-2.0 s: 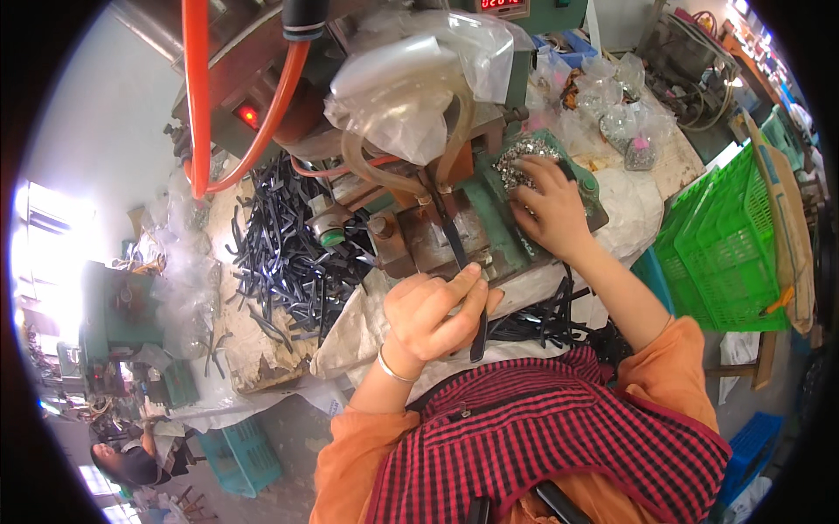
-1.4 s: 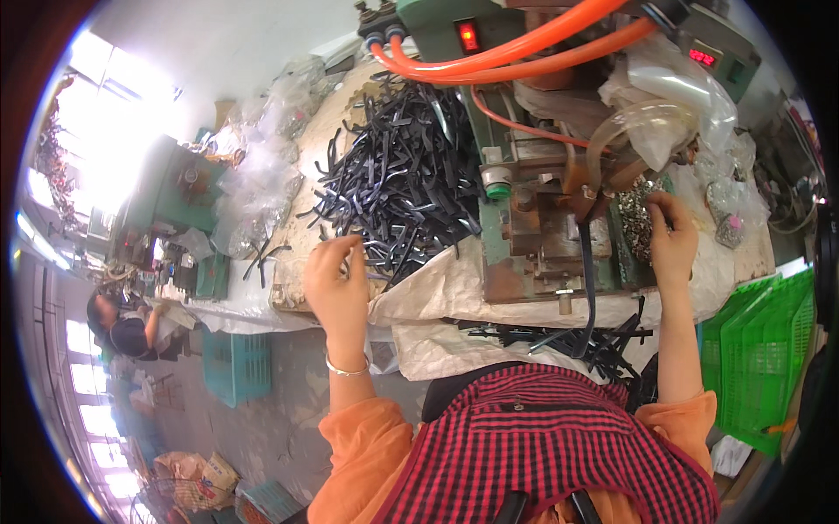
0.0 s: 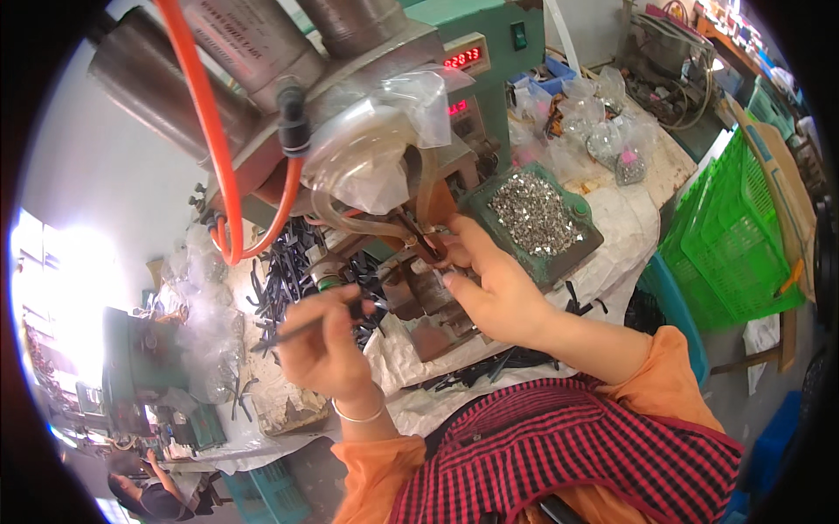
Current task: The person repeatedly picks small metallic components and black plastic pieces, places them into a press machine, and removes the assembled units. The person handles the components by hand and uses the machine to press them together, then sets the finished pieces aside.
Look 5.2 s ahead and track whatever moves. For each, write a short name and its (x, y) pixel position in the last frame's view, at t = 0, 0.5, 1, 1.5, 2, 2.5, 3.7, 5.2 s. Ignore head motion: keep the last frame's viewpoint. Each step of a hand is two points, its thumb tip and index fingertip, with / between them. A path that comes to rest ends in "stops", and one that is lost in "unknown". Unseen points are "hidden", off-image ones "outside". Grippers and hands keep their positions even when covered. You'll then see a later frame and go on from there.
black plastic eyeglass temple: (309, 326) (469, 310) (477, 316) (477, 316) (477, 316) (472, 309) hidden hidden
black plastic eyeglass temple: hidden hidden hidden hidden (320, 321) (328, 336) (492, 308) (478, 311)
left hand: (347, 302)/(339, 298) (482, 319)/(481, 317) (455, 359)/(454, 348) (317, 320)/(312, 317) (314, 306)/(319, 298) (318, 322)/(314, 317) (390, 368)/(386, 355) (312, 332)/(318, 321)
right hand: (451, 274)/(438, 226) (544, 212)/(547, 205) (546, 211)/(545, 206) (553, 215)/(549, 206) (515, 243)/(511, 228) (451, 258)/(455, 223) (559, 204)/(560, 199) (457, 254)/(456, 217)

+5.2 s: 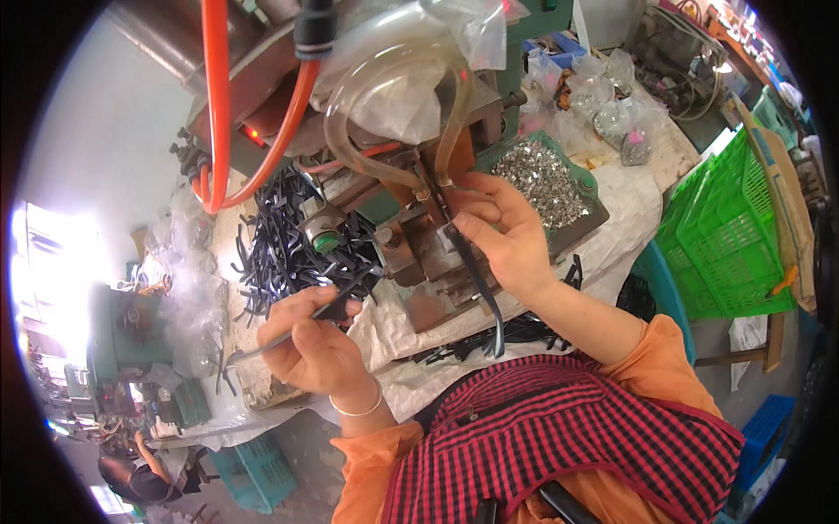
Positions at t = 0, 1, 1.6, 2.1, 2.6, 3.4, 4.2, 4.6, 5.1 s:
black plastic eyeglass temple: (312, 318) (469, 279) (477, 286) (477, 286) (477, 286) hidden hidden hidden hidden
black plastic eyeglass temple: hidden hidden hidden (297, 302) (316, 295) (474, 281) stops
black plastic eyeglass temple: hidden hidden hidden hidden hidden hidden hidden (300, 285) (321, 282)
left hand: (297, 304)/(304, 291) (482, 281)/(488, 276) (278, 300)/(273, 301) (296, 304)/(289, 289) (322, 287)/(322, 285) (485, 283)/(486, 280) (313, 303)/(305, 288) (311, 280)/(304, 281) (312, 276)/(318, 273)
right hand: (457, 220)/(457, 180) (561, 173)/(560, 169) (547, 180)/(543, 172) (577, 214)/(574, 202) (462, 223)/(466, 193) (545, 189)/(549, 178) (552, 169)/(549, 160) (605, 201)/(605, 193) (480, 198)/(477, 188)

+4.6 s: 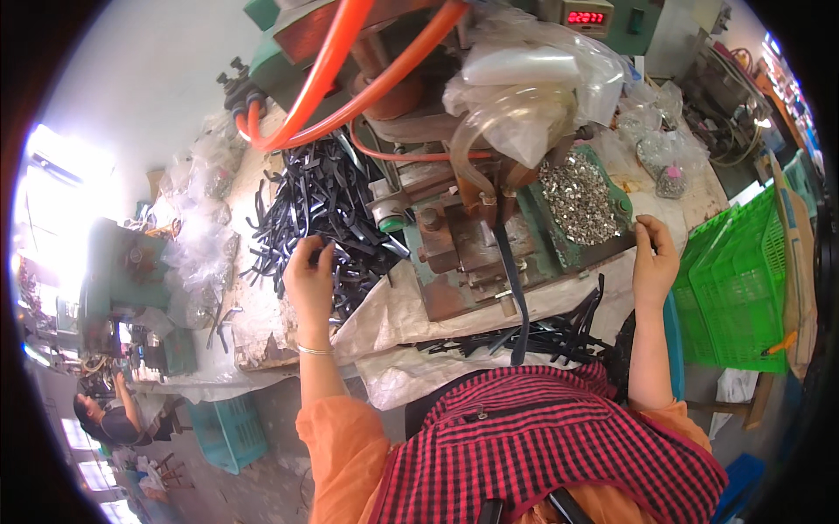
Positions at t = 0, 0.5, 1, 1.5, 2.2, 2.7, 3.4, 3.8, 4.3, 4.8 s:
black plastic eyeglass temple: (319, 252) (345, 252) (365, 219) (490, 281) (512, 285) (512, 285) (512, 285) (514, 280) hidden hidden
black plastic eyeglass temple: hidden hidden hidden hidden hidden hidden hidden (341, 251) (509, 286) (514, 286)
left hand: (330, 248)/(322, 248) (337, 245)/(343, 242) (352, 207)/(344, 198) (488, 306)/(487, 300) (518, 350)/(524, 338) outside (345, 238)/(344, 226) (339, 247)/(346, 232) (511, 281)/(517, 282) (506, 292)/(515, 278)
right hand: (638, 227)/(638, 220) (527, 198)/(525, 188) (485, 221)/(503, 163) (532, 217)/(529, 176) (602, 194)/(600, 188) (595, 190)/(591, 181) (553, 212)/(551, 189) (499, 219)/(513, 176) (582, 219)/(587, 202) (599, 195)/(599, 188)

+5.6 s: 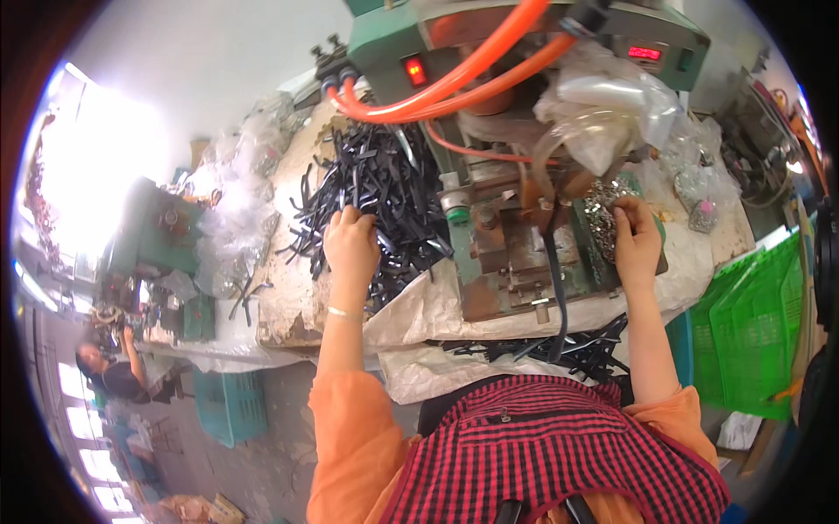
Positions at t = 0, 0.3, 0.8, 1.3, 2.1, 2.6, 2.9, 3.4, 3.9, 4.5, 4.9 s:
black plastic eyeglass temple: hidden (366, 225) (398, 243) (553, 281) (560, 291) (560, 291) (560, 291) (560, 291) hidden hidden hidden
left hand: (370, 222)/(373, 216) (360, 229)/(363, 219) (393, 235)/(401, 236) (550, 297)/(549, 290) (503, 485)/(547, 470) (443, 486)/(492, 488) (419, 495)/(454, 505) (417, 337)/(449, 341) (324, 327)/(398, 425) (318, 319)/(373, 426) (309, 313)/(363, 427)
right hand: (622, 214)/(621, 207) (642, 247)/(640, 239) (555, 226)/(569, 195) (604, 244)/(610, 220) (630, 221)/(629, 218) (632, 228)/(629, 223) (637, 231)/(632, 225) (631, 234)/(630, 230) (632, 235)/(629, 233) stops

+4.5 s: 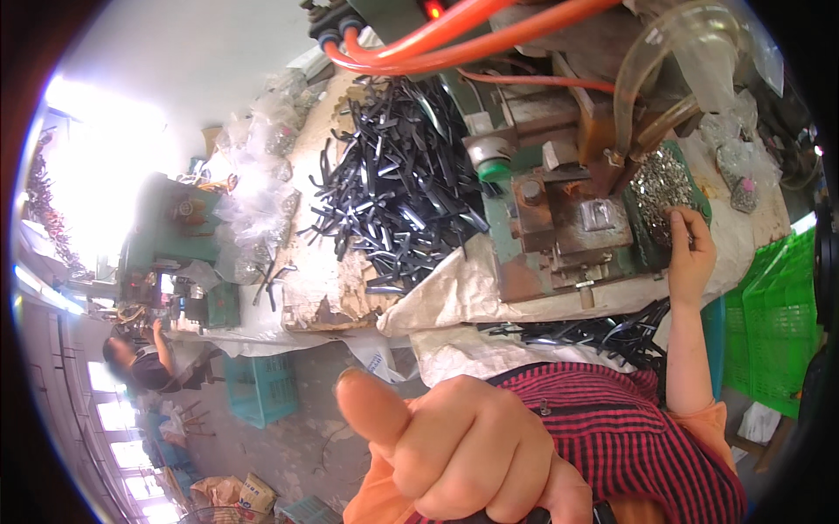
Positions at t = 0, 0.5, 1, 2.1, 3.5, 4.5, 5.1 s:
left hand: (321, 345)/(397, 458) (310, 338)/(386, 461) (287, 377)/(385, 471) (654, 389)/(618, 376) (282, 452)/(388, 499) (298, 393)/(407, 434) (513, 357)/(489, 404)
right hand: (676, 217)/(670, 212) (677, 217)/(671, 213) (679, 219)/(675, 215) (675, 213)/(666, 200) (698, 226)/(690, 209) (699, 233)/(692, 221) (629, 341)/(634, 338)

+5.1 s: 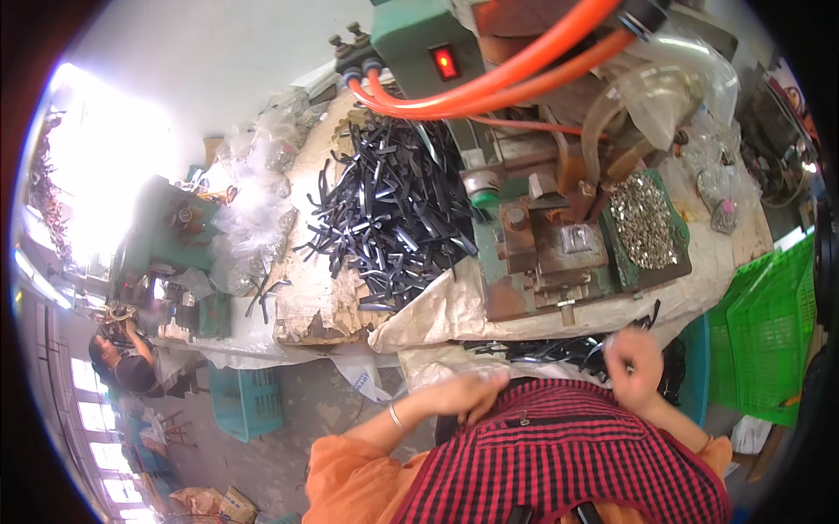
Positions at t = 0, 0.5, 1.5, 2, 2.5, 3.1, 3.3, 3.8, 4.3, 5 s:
black plastic eyeglass temple: hidden hidden (490, 211) (585, 291) (582, 277) (588, 290) (588, 290) (588, 290) (592, 288) hidden
black plastic eyeglass temple: hidden hidden hidden hidden hidden hidden hidden (386, 205) (423, 270) (580, 289)
left hand: (499, 371)/(476, 416) (362, 229)/(373, 219) (477, 201)/(481, 193) (576, 312)/(585, 305) (586, 308)/(595, 296) (360, 226)/(356, 220) (383, 218)/(378, 210) (404, 206)/(406, 201) (428, 239)/(434, 232) (588, 298)/(593, 295)
right hand: (610, 356)/(615, 353) (635, 355)/(637, 351) (573, 226)/(582, 201) (654, 246)/(663, 231) (625, 228)/(626, 221) (662, 210)/(662, 201) (656, 221)/(655, 213) (617, 237)/(623, 211) (578, 227)/(591, 193) (649, 222)/(654, 217)

